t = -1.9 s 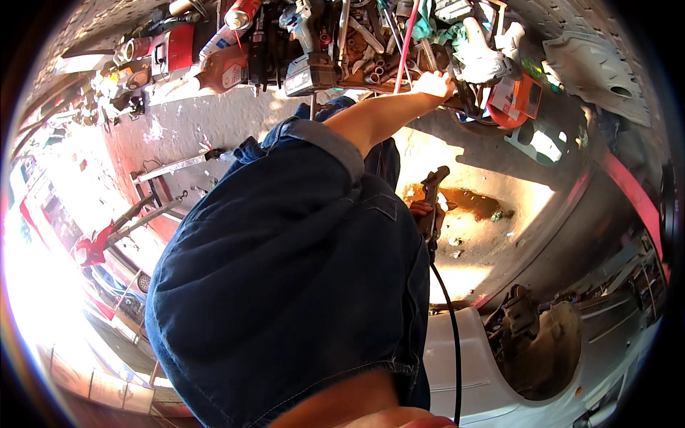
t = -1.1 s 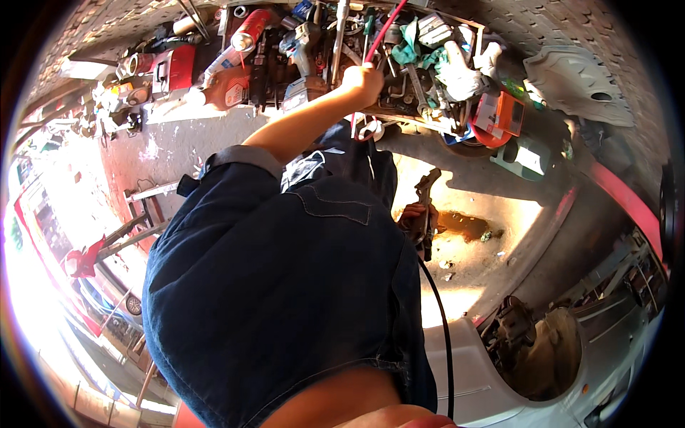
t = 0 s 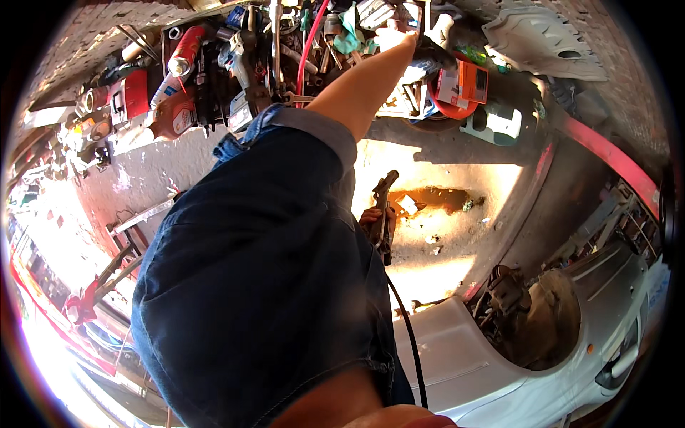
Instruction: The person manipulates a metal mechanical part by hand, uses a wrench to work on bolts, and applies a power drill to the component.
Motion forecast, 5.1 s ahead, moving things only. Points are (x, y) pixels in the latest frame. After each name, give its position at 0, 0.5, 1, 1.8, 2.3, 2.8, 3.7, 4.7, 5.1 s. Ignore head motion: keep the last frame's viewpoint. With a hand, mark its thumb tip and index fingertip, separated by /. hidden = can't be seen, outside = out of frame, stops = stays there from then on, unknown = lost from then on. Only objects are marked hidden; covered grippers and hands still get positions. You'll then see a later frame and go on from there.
bunch of metal wrenches: hidden hidden hidden (398, 212) (386, 167) (341, 118) (312, 115) stops
blue cordless impact wrench: (390, 32) (352, 42) (308, 65) (323, 57) stops
green rag: (390, 46) (390, 46) (390, 46) (390, 46) (390, 46) (390, 46) (388, 37) (459, 63) hidden
green rag: (349, 32) (349, 32) (349, 32) (349, 32) (349, 32) (349, 32) (349, 32) (349, 32) (391, 64)
long open-end spanner: hidden hidden hidden (364, 113) (333, 109) (333, 109) (325, 119) (327, 121) (331, 118)
left hand: (397, 24)/(383, 32) (362, 44)/(361, 47) (322, 71)/(300, 80) (355, 93)/(353, 97) (406, 134)/(409, 133) (349, 113)/(359, 114) (310, 98)/(313, 95) stops

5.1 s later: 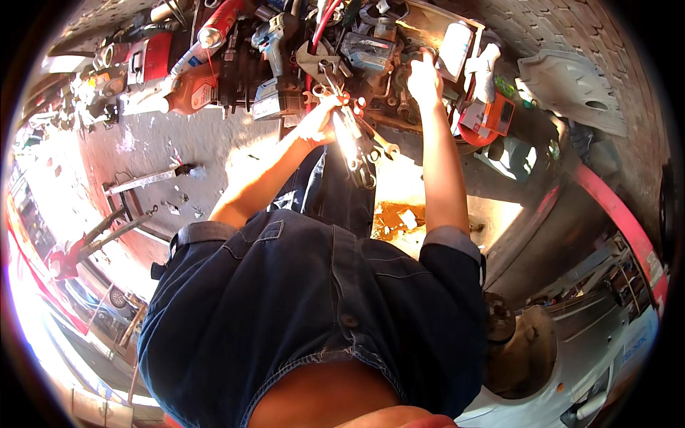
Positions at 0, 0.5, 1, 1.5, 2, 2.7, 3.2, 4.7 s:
bunch of metal wrenches: (345, 118) (346, 124) (339, 124) (327, 129) (333, 131) (343, 133) (344, 127) (372, 152)
green rag: (444, 96) (482, 158) (408, 206) (385, 201) (352, 119) hidden hidden hidden
long open-end spanner: (366, 128) (372, 132) hidden hidden hidden hidden (374, 137) (382, 166)
left hand: (345, 98)/(348, 97) (342, 99)/(347, 98) (341, 89)/(352, 91) (343, 90)/(345, 84) (357, 94)/(361, 91) (344, 96)/(344, 94) (348, 111)/(350, 106) (379, 117)/(385, 108)
right hand: (415, 69)/(413, 66) (481, 166)/(480, 161) (402, 216)/(403, 214) (376, 201)/(378, 203) (351, 134)/(357, 130) (402, 141)/(403, 142) (416, 50)/(417, 42) (405, 169)/(406, 163)

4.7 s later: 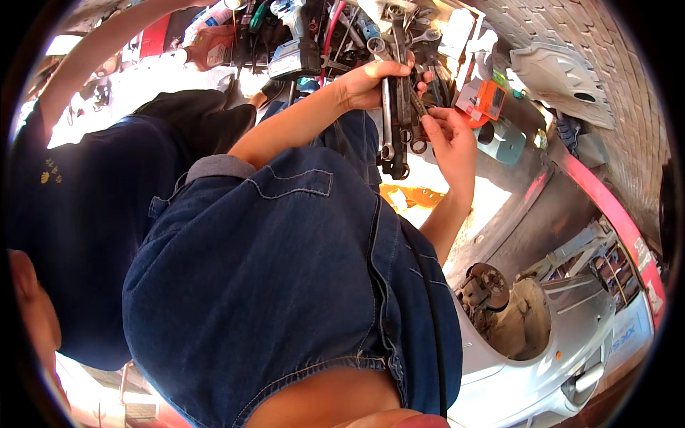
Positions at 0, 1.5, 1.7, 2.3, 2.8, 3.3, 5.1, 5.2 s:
bunch of metal wrenches: (398, 102) (387, 98) (367, 98) (332, 99) (323, 86) hidden (333, 89) (336, 89)
left hand: (407, 70)/(411, 64) (377, 45)/(384, 43) (369, 57)/(368, 55) (347, 69)/(349, 63) (348, 56)/(355, 53) (359, 70)/(364, 69) (345, 66)/(355, 69) (347, 68)/(357, 72)
right hand: (429, 118)/(428, 115) (462, 146)/(472, 131) (458, 150)/(464, 139) (362, 164)/(363, 162) (321, 117)/(319, 119) (330, 89)/(332, 95) (358, 93)/(366, 93) (359, 93)/(368, 92)

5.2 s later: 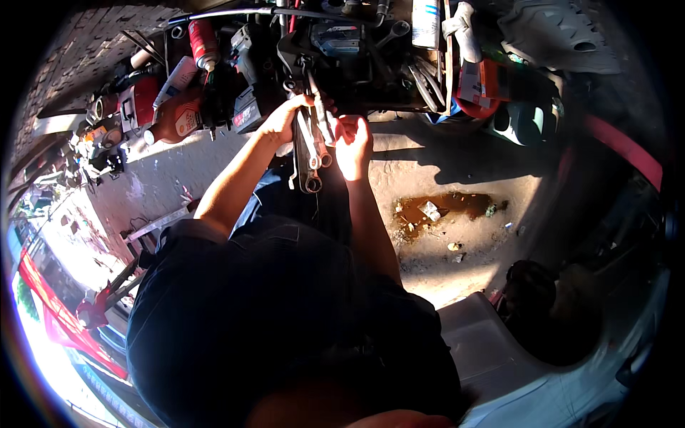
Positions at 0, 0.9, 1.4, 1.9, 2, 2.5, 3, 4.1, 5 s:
bunch of metal wrenches: (308, 126) (309, 116) (305, 125) (307, 121) (310, 125) (257, 109) (253, 114) (271, 110) (278, 112)
metal locking pliers: (425, 85) (413, 80) (323, 83) (321, 80) (319, 83) (262, 95) (238, 97) (260, 92) (266, 91)
left hand: (311, 100)/(326, 99) (316, 106)/(324, 107) (309, 95)/(323, 103) (312, 104)/(322, 101) (306, 105)/(319, 98) (239, 99)/(259, 92) (219, 99)/(243, 84) (244, 93)/(255, 88) (246, 90)/(254, 82)
right hand: (333, 123)/(343, 119) (414, 92)/(420, 92) (315, 125)/(323, 118) (312, 138)/(317, 123) (324, 127)/(327, 114) (364, 81)/(380, 65) (409, 76)/(404, 66) (344, 85)/(348, 85) (410, 87)/(426, 86)

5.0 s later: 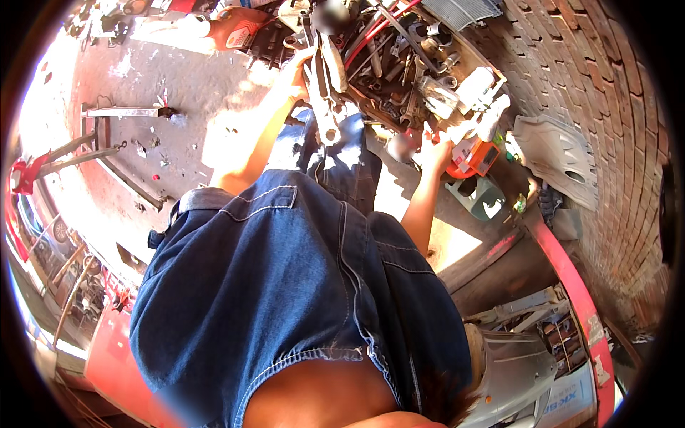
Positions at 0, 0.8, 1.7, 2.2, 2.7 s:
bunch of metal wrenches: (323, 83) (328, 76) (287, 93) (220, 124) (215, 153)
metal locking pliers: (334, 64) (338, 58) (293, 81) (225, 101) hidden
left hand: (313, 49)/(324, 48) (313, 45)/(326, 46) (259, 74)/(280, 63) (217, 125)/(224, 104) (207, 151)/(212, 143)
right hand: (427, 130)/(437, 136) (418, 116)/(417, 116) (434, 104)/(423, 97) (232, 93)/(234, 83) (209, 124)/(209, 126)

